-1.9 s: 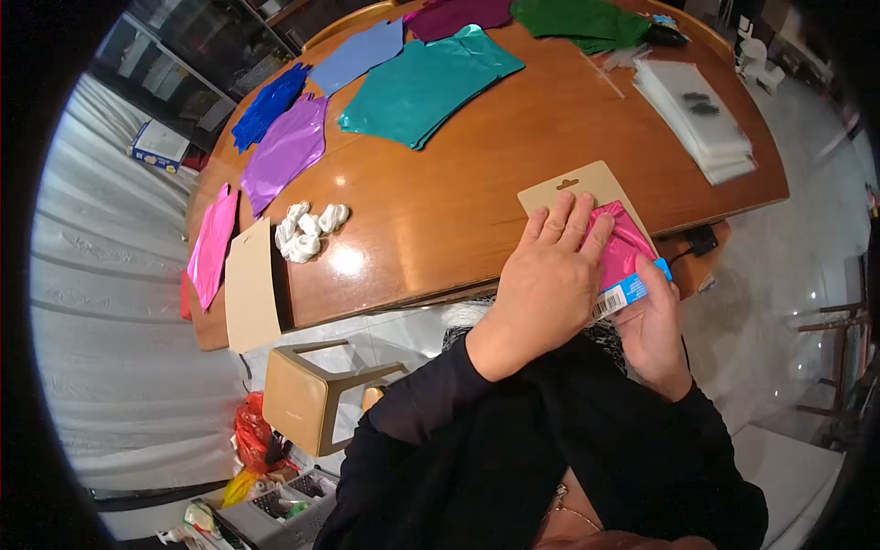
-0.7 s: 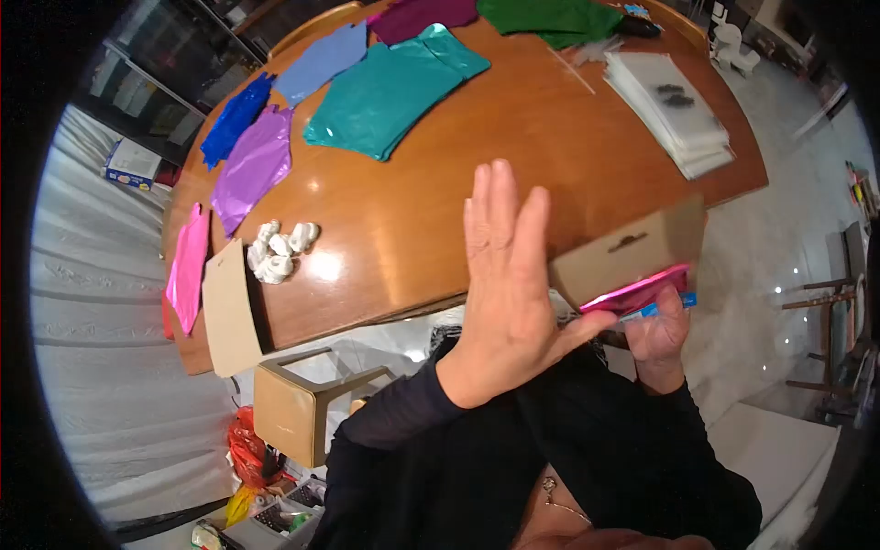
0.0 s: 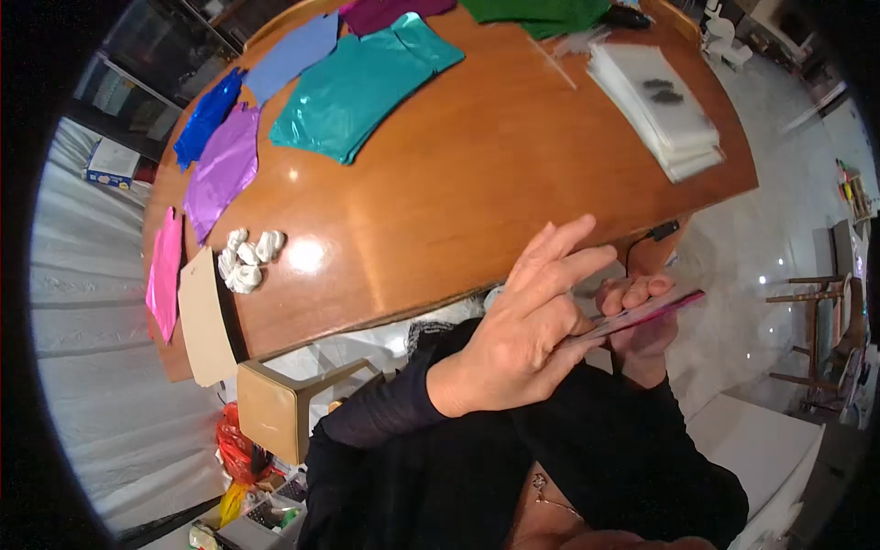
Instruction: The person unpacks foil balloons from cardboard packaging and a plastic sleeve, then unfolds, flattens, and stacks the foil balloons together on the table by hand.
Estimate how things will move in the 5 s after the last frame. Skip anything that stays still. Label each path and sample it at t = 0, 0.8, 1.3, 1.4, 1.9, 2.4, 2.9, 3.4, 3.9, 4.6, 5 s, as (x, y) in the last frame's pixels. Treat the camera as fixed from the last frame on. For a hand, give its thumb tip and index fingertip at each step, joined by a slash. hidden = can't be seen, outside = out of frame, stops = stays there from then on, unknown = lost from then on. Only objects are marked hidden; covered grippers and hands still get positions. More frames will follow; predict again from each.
pink foil balloon on cardboard card: (638, 315) (778, 250) (767, 245) (768, 247) (719, 232) (710, 236) (717, 230) (738, 232) (752, 243) (747, 237) (740, 230)
clear plastic sleeve: (657, 99) (676, 99) (668, 81) (665, 75) (425, 195) (424, 219) (453, 204) outside (646, 81) (624, 6) outside
clear plastic sleeve: hidden hidden hidden hidden (434, 176) (446, 189) (459, 192) outside (644, 89) (621, 12) outside
left hand: (599, 335)/(590, 323) (666, 106)/(656, 91) (659, 106)/(650, 94) (652, 97)/(646, 87) (428, 262)/(406, 221) (478, 245)/(432, 197) (492, 278)/(480, 215) outside/(448, 2) (654, 118)/(636, 114) (578, 8)/(575, 14) outside/(524, 5)
right hand: (668, 309)/(661, 281) (779, 272)/(782, 253) (771, 270)/(772, 248) (771, 273)/(773, 251) (734, 258)/(731, 228) (726, 269)/(720, 238) (734, 258)/(730, 232) (751, 262)/(748, 237) (762, 276)/(763, 256) (761, 267)/(761, 243) (756, 259)/(755, 232)

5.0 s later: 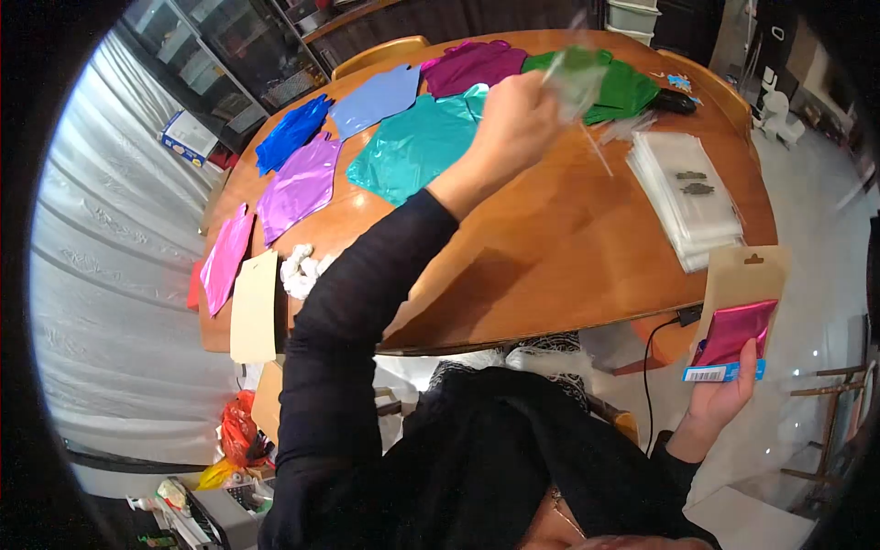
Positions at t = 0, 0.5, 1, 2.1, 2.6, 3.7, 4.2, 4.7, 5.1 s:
pink foil balloon on cardboard card: (738, 316) (751, 330) (743, 326) (719, 310) (694, 334) (666, 322) (668, 320) (673, 317) (678, 320)
clear plastic sleeve: (573, 80) (651, 144) (650, 142) (497, 283) (503, 281) (502, 254) (508, 252) (514, 250) (519, 249)
clear plastic sleeve: (577, 84) (678, 163) (693, 184) (719, 170) stops
left hand: (549, 100)/(561, 103) (696, 177)/(677, 176) (685, 150)/(672, 157) (534, 338)/(520, 306) (528, 325)/(536, 295) (551, 297)/(527, 280) (558, 297)/(532, 285) (563, 288)/(547, 285) (568, 290)/(555, 281)
right hand: (750, 344)/(754, 318) (759, 359)/(761, 337) (750, 353)/(754, 332) (740, 334)/(737, 307) (725, 353)/(721, 322) (703, 333)/(698, 303) (704, 328)/(697, 300) (714, 321)/(704, 295) (718, 324)/(707, 297)

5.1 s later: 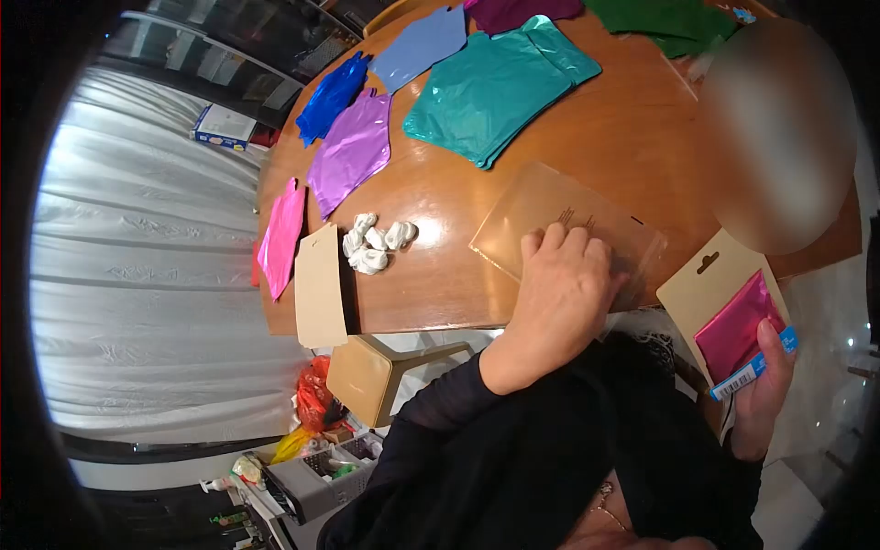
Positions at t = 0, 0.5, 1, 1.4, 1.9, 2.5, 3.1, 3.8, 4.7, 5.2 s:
pink foil balloon on cardboard card: (727, 313) (729, 308) (730, 303) (733, 307) (735, 305) (736, 300) (733, 301) (718, 308) (696, 319) (698, 319)
clear plastic sleeve: (568, 234) (566, 229) (570, 222) (572, 223) (570, 223) (573, 223) (575, 223) (564, 231) (574, 257) (588, 274)
left hand: (618, 278)/(604, 270) (622, 273)/(601, 265) (627, 270)/(607, 259) (621, 261)/(608, 255) (612, 265)/(607, 258) (618, 275)/(604, 260) (618, 279)/(596, 268) (592, 273)/(588, 273) (624, 292)/(615, 290) (649, 295)/(646, 294)

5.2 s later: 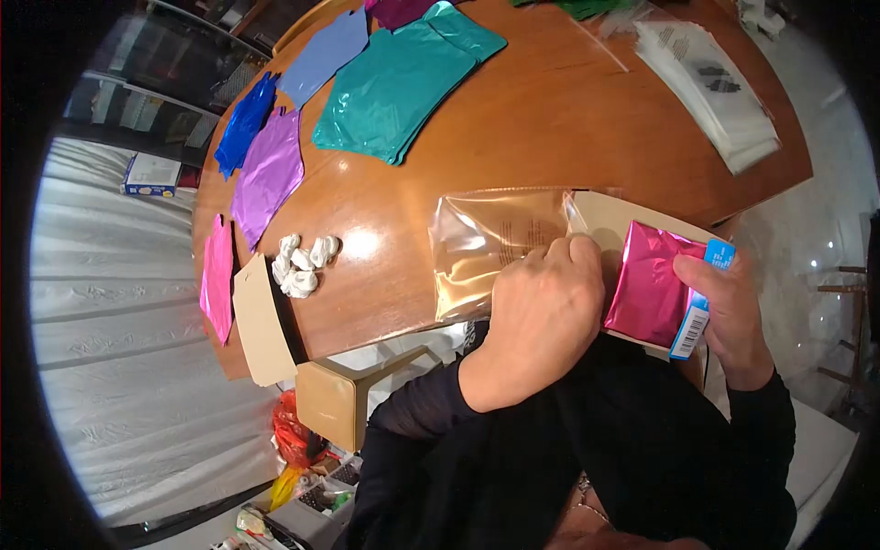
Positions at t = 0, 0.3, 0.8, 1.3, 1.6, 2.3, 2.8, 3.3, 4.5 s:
pink foil balloon on cardboard card: (646, 276) (646, 275) (637, 280) (644, 280) (654, 282) (652, 274) (631, 258) (564, 209) (440, 153)
clear plastic sleeve: (514, 253) (513, 236) (520, 240) (523, 222) (535, 219) (577, 191) (529, 193) (477, 155) (405, 93)
left hand: (586, 262)/(582, 261) (573, 260)/(573, 251) (593, 271)/(587, 267) (608, 272)/(596, 273) (625, 282)/(611, 284) (593, 294)/(583, 297) (579, 302)/(571, 289) (469, 268)/(463, 218) (472, 273)/(463, 208)
right hand: (684, 262)/(681, 260) (686, 264)/(681, 260) (670, 273)/(662, 258) (676, 280)/(669, 271) (692, 281)/(691, 279) (700, 288)/(694, 281) (684, 273)/(678, 239) (644, 212)/(641, 164) (546, 187)/(547, 196)

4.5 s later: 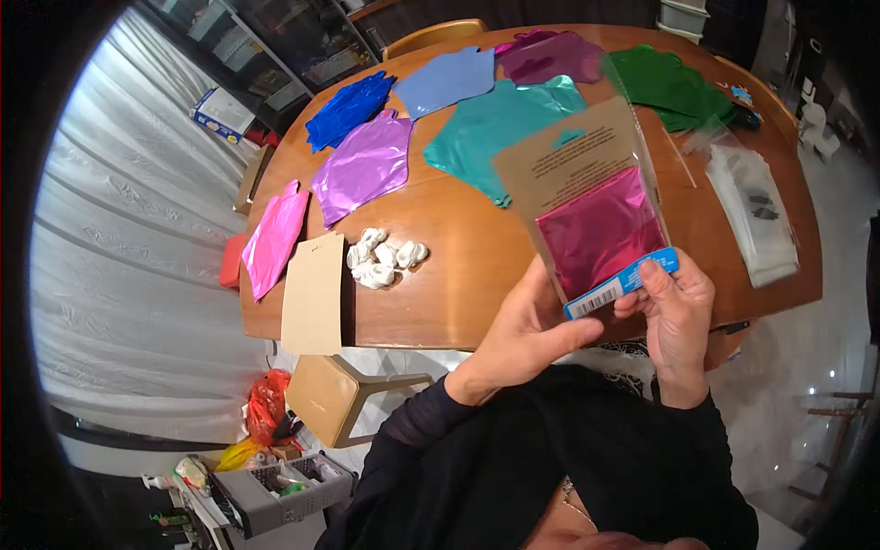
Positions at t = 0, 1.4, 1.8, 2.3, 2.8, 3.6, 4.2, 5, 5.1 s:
pink foil balloon on cardboard card: (587, 213) (608, 203) (599, 203) (605, 205) (613, 198) (590, 197) (564, 190) (570, 199) (570, 200)
clear plastic sleeve: (577, 159) (607, 175) (598, 184) (606, 196) (613, 192) (588, 193) (561, 191) (568, 200) (568, 201)
left hand: (591, 306)/(596, 258) (576, 286)/(580, 256) (576, 277)/(581, 245) (574, 274)/(578, 257) (578, 277)/(581, 261) (600, 318)/(611, 312) (489, 168)/(500, 176) (503, 194)/(503, 200) (505, 197)/(502, 203)
right hand: (646, 262)/(643, 268) (648, 273)/(648, 284) (651, 273)/(649, 275) (650, 273)/(649, 286) (655, 268)/(656, 288) (656, 245)/(638, 232) (612, 151)/(597, 150) (608, 163)/(599, 166) (607, 164)/(597, 167)

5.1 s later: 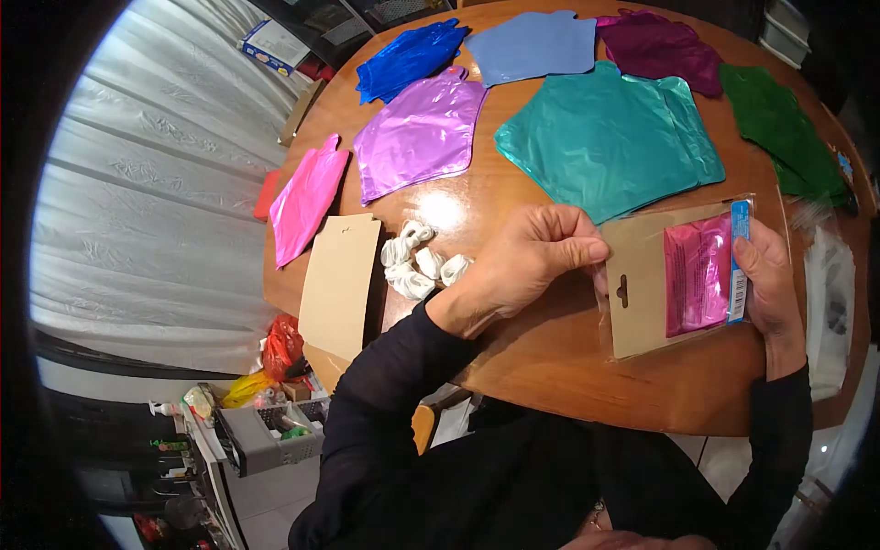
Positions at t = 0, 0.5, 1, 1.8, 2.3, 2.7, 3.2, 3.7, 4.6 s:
pink foil balloon on cardboard card: (682, 278) (688, 259) (690, 258) (729, 197) (647, 334) (652, 347) (660, 348) (658, 348) (647, 346)
clear plastic sleeve: (679, 278) (685, 259) (689, 258) (729, 197) (647, 334) (652, 347) (660, 348) (658, 348) (647, 346)
left hand: (606, 253)/(601, 261) (610, 246)/(609, 254) (611, 271)/(608, 284) (609, 283)/(619, 242) (639, 371)/(650, 322) (636, 389)/(650, 347) (650, 400)/(666, 360) (651, 406)/(665, 379) (569, 334)/(575, 302)
right hand: (733, 238)/(718, 234) (741, 227)/(723, 213) (744, 230)/(726, 212) (796, 237)/(781, 216) (730, 409)/(723, 363) (707, 423)/(710, 385) (700, 418)/(708, 388) (701, 414)/(698, 413) (704, 381)/(695, 374)

